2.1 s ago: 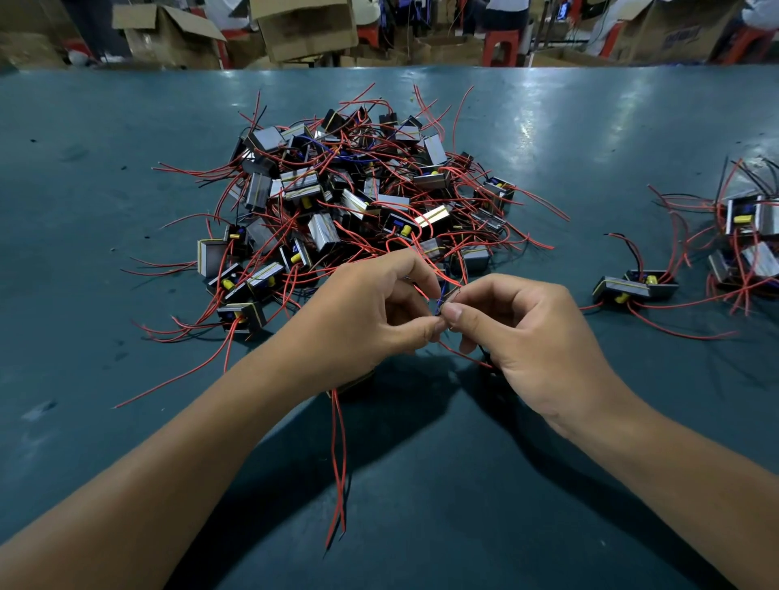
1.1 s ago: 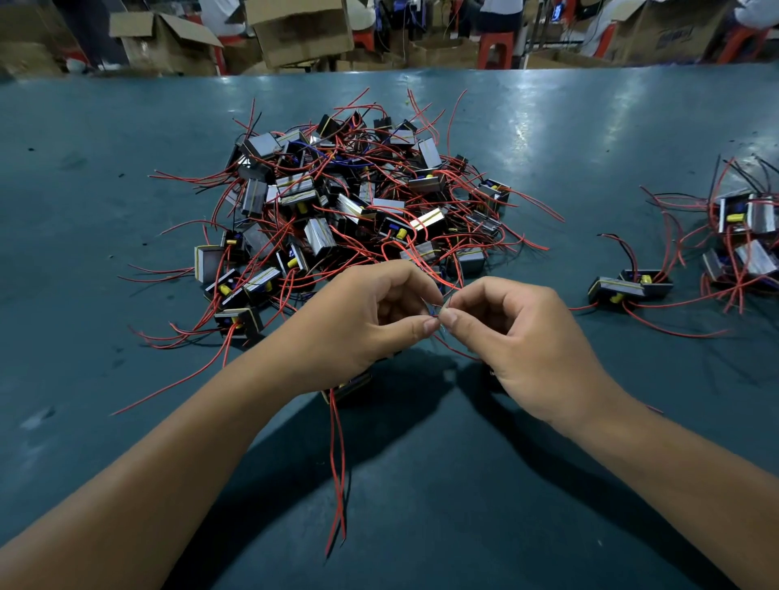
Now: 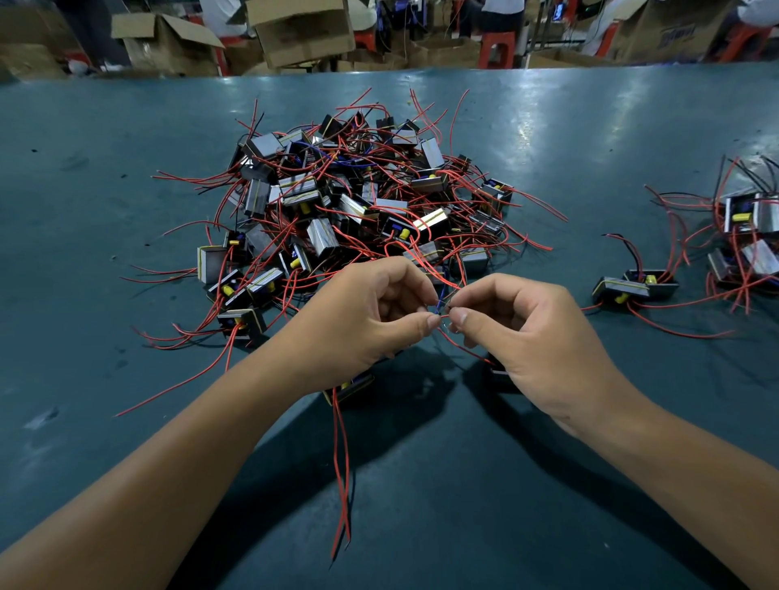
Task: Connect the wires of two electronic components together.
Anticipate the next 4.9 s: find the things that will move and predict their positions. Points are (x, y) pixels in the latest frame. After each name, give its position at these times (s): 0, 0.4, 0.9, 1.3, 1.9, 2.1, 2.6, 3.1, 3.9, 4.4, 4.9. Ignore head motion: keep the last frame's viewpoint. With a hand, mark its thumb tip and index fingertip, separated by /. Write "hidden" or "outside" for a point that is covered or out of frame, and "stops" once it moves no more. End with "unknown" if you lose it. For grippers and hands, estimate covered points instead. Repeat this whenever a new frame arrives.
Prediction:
left hand: (438, 322)/(433, 309) (439, 322)/(434, 311) (449, 310)/(439, 321) (462, 300)/(440, 310) (443, 295)/(429, 320) (435, 299)/(426, 325) (436, 305)/(427, 336) (438, 316)/(446, 302) (446, 322)/(433, 331) (449, 298)/(440, 319) (428, 287)/(438, 294)
right hand: (450, 314)/(449, 315) (446, 311)/(449, 316) (445, 312)/(452, 324) (445, 315)/(449, 321) (445, 317)/(447, 327) (444, 317)/(449, 329) (442, 322)/(448, 331) (445, 324)/(448, 332) (444, 332)/(446, 330) (444, 319)/(443, 327) (454, 309)/(453, 319)

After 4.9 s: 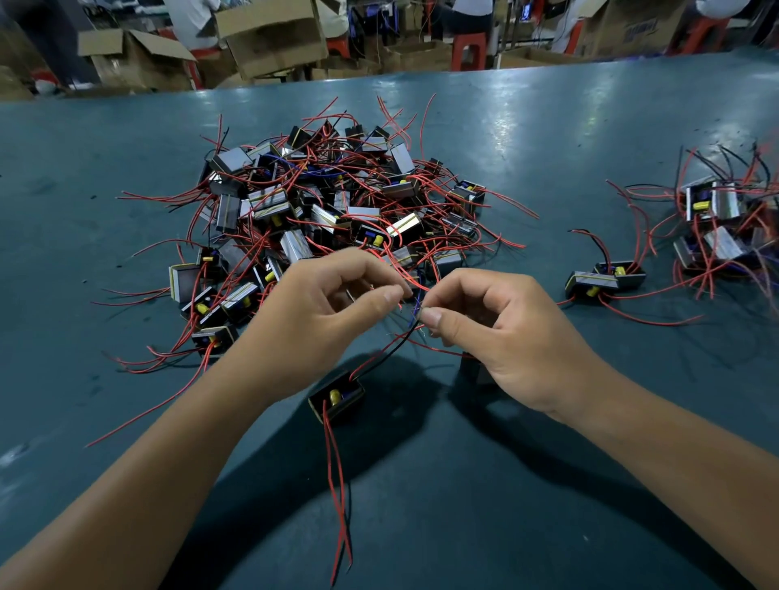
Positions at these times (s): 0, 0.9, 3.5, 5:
left hand: (398, 294)/(409, 301) (393, 302)/(422, 280) (410, 327)/(415, 317) (421, 300)/(419, 322)
right hand: (425, 314)/(425, 324) (431, 305)/(432, 312) (424, 349)/(429, 358) (422, 312)/(425, 322)

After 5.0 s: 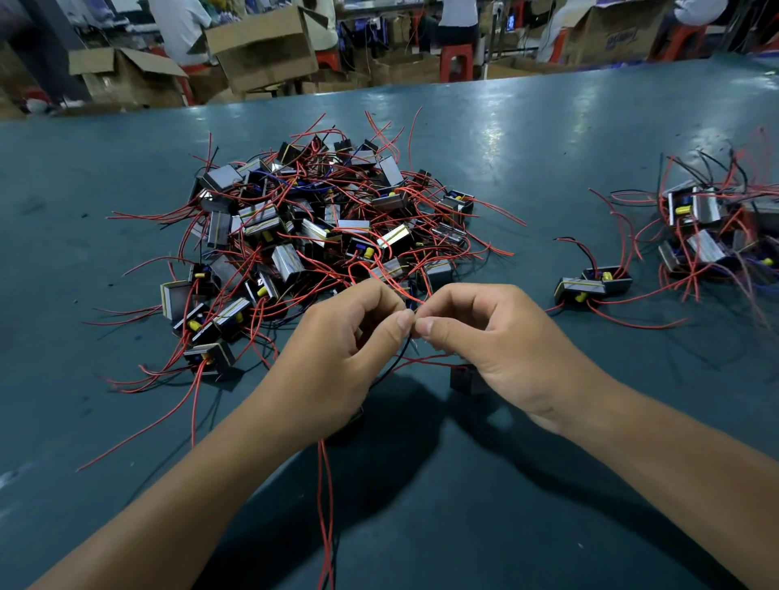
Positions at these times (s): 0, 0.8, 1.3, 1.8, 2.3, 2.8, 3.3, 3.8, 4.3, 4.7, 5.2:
small black module with red and black wires: (341, 421) (344, 415) (344, 417) (343, 421) (348, 419) (351, 422) (356, 416) (366, 413) stops
left hand: (410, 313)/(408, 335) (401, 326)/(408, 302) (402, 326)/(402, 318) (414, 326)/(407, 338) (408, 336)/(418, 311) (406, 331)/(399, 324) (422, 315)/(413, 333) (410, 319)/(420, 310) (410, 326)/(413, 321) (414, 313)/(404, 327) (420, 315)/(407, 331)
right hand: (412, 324)/(415, 335) (418, 331)/(422, 338) (411, 341)/(419, 348) (419, 336)/(421, 343) (423, 333)/(423, 341) (416, 342)/(419, 348) (424, 324)/(426, 331) (421, 311)/(425, 324) (423, 319)/(426, 331) (420, 327)/(418, 334) (430, 327)/(432, 330)

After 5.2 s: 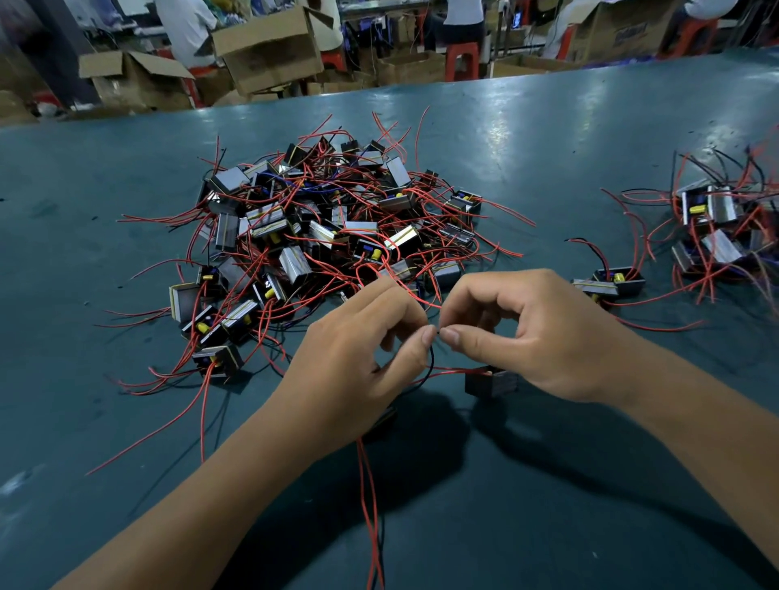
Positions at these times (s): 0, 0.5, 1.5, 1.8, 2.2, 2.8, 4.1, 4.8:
small black module with red and black wires: (377, 423) (374, 420) (373, 414) (374, 414) (377, 421) (366, 422) (353, 429) (357, 436)
small black module with red and black wires: (489, 382) (482, 382) (493, 391) (498, 392) (498, 398) (511, 396) (506, 387) (478, 370)
left hand: (430, 319)/(416, 335) (426, 325)/(423, 350) (397, 330)/(396, 320) (411, 382)/(406, 361) (419, 386)/(434, 380) (418, 365)/(428, 373) (409, 333)/(404, 346) (413, 315)/(421, 340)
right hand: (440, 331)/(442, 334) (436, 331)/(445, 337) (455, 301)/(461, 326) (449, 348)/(459, 353) (441, 358)/(446, 374) (447, 343)/(455, 353) (447, 349)/(452, 352) (433, 318)/(428, 317)

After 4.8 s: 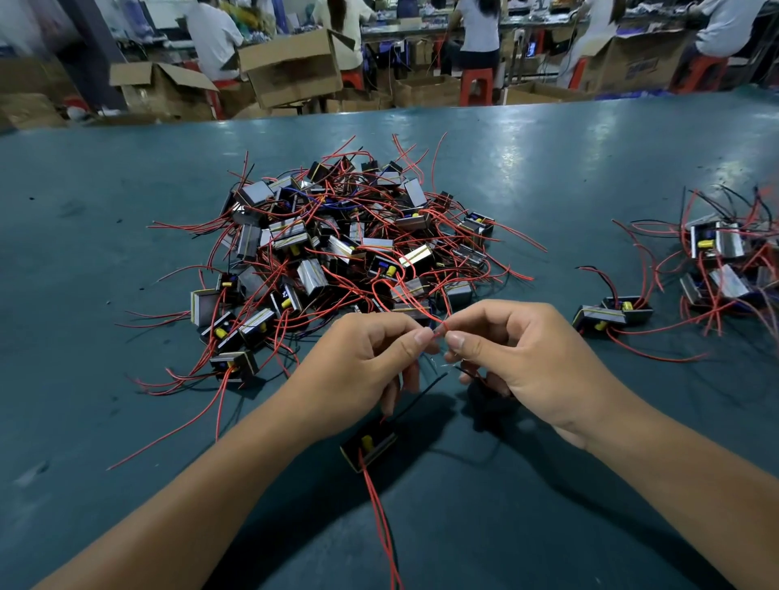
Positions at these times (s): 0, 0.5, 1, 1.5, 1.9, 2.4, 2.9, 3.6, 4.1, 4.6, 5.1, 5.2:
small black module with red and black wires: (368, 445) (379, 447) stops
left hand: (426, 330)/(432, 355) (422, 334)/(426, 350) (431, 337)/(433, 353) (434, 334)/(436, 345) (438, 330)/(433, 345) (437, 337)/(423, 363) (435, 332)/(426, 367) (434, 347)/(434, 334) (433, 334)/(425, 337) (443, 338)/(431, 366) stops
right hand: (445, 335)/(441, 333) (444, 332)/(440, 331) (440, 330)/(439, 335) (440, 329)/(444, 339) (436, 340)/(437, 348) (431, 358)/(436, 363) (432, 357)/(440, 364) (439, 360)/(444, 364) (436, 355)/(444, 362) stops

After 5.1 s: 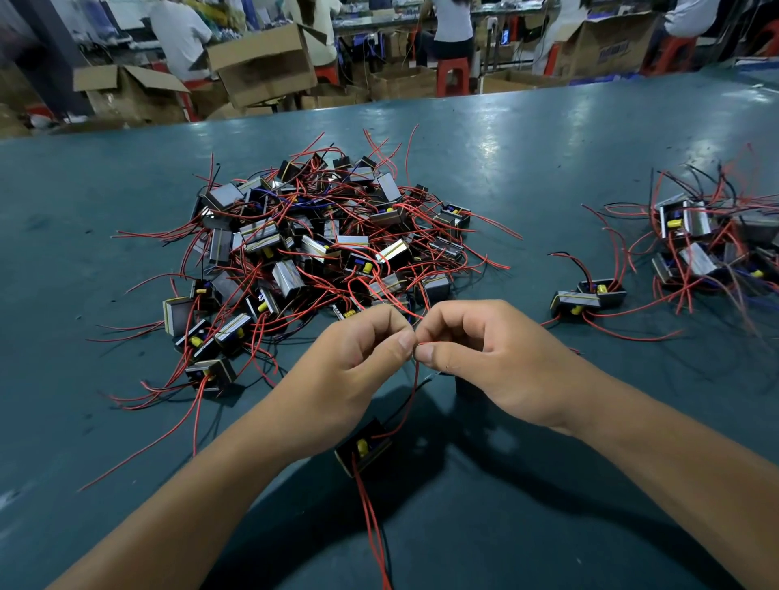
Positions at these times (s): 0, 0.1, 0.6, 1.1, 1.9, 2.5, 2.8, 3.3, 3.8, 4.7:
small black module with red and black wires: (363, 449) (361, 449) (408, 473) (408, 472) (407, 471) (406, 471) (407, 473) (412, 459) stops
left hand: (416, 332)/(409, 362) (413, 331)/(407, 359) (412, 331)/(408, 357) (401, 327)/(404, 339) (409, 347)/(399, 336) (409, 331)/(402, 336) (413, 328)/(406, 356) (388, 318)/(414, 338) (402, 332)/(405, 316) (407, 335)/(409, 324)
right hand: (413, 351)/(416, 360) (412, 349)/(415, 358) (415, 342)/(413, 357) (416, 342)/(417, 356) (416, 353)/(422, 368) (415, 347)/(419, 359) (415, 343)/(421, 353) (425, 329)/(428, 341) (423, 331)/(429, 345) (418, 340)/(424, 354)

